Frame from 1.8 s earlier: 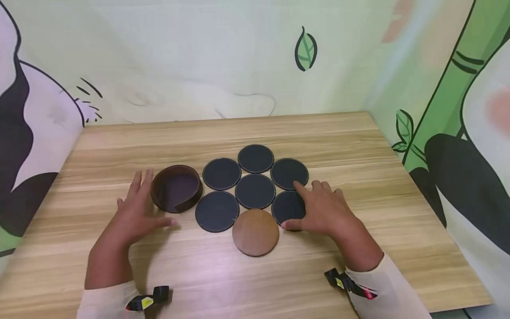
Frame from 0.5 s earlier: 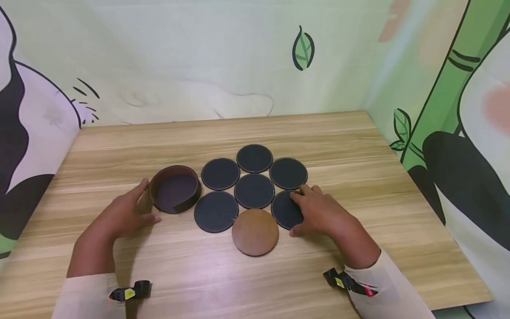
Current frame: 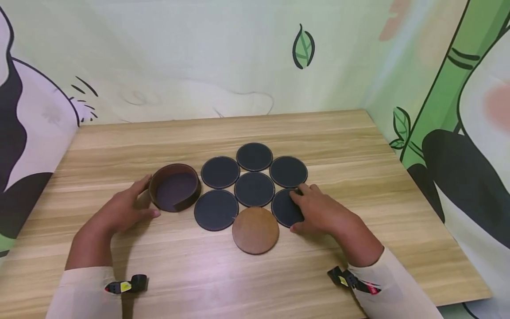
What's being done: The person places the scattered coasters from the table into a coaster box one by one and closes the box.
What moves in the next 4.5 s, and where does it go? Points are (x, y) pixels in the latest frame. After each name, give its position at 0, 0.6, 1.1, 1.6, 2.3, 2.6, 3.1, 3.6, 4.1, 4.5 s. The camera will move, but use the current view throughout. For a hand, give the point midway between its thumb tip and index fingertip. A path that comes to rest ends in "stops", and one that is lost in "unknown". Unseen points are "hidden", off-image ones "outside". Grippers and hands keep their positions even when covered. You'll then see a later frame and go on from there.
black round coaster: (291, 207) (293, 208) (294, 207) (296, 204) (274, 188) (263, 179) (235, 176) (215, 174) (197, 176) (184, 182)
right hand: (285, 207) (285, 207) (287, 204) (285, 202) (264, 187) (253, 180) (227, 177) (210, 177) (193, 177) (180, 183)

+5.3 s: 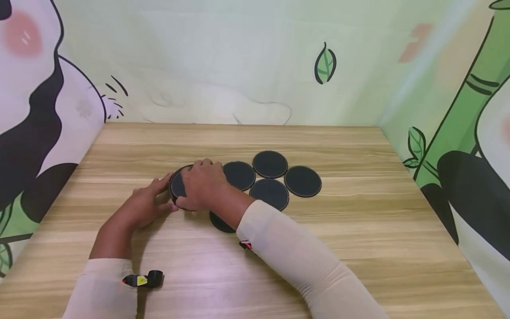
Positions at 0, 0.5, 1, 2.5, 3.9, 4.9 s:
right hand: (187, 183) (187, 183) (203, 178) (285, 176) (290, 182) (291, 182)

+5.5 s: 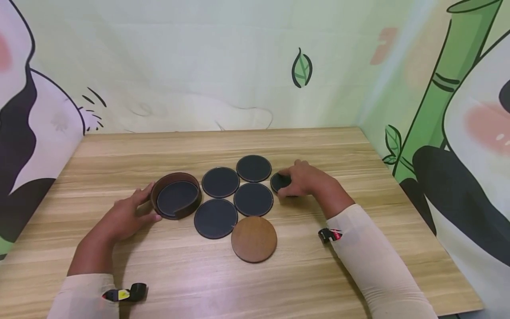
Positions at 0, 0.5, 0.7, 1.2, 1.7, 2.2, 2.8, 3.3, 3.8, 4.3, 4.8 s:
black round coaster: (288, 183) (289, 179) (286, 177) (278, 174) (263, 172) (245, 173) (227, 173) (202, 177) (189, 182) (176, 189) (173, 194)
right hand: (274, 182) (274, 177) (271, 175) (265, 172) (251, 170) (235, 173) (218, 172) (194, 175) (182, 180) (171, 186) (169, 189)

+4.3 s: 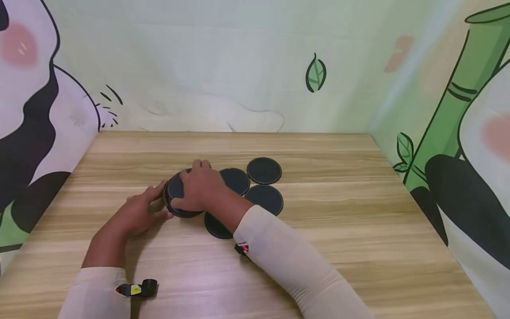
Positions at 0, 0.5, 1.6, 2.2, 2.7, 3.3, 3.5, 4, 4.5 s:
right hand: (183, 185) (181, 188) (196, 183) (225, 164) (241, 161) (250, 167) stops

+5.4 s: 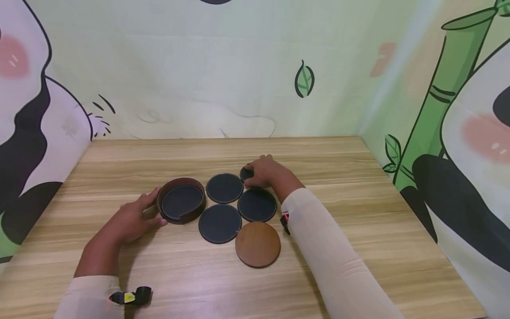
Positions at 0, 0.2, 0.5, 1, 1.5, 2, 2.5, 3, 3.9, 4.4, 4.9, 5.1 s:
black round coaster: (257, 175) (258, 175) (258, 174) (260, 171) (258, 169) (253, 169) (235, 169) (220, 178) (191, 188) (184, 193) (178, 198) (178, 198)
right hand: (244, 174) (244, 173) (245, 171) (247, 167) (244, 167) (240, 167) (225, 170) (211, 178) (183, 188) (180, 193) (174, 196) (173, 196)

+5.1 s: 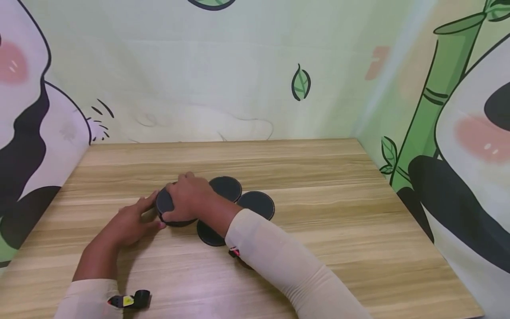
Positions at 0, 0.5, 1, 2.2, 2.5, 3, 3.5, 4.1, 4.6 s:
right hand: (172, 199) (172, 195) (178, 189) (225, 192) (236, 197) (242, 203) (241, 206) (245, 210) (243, 206)

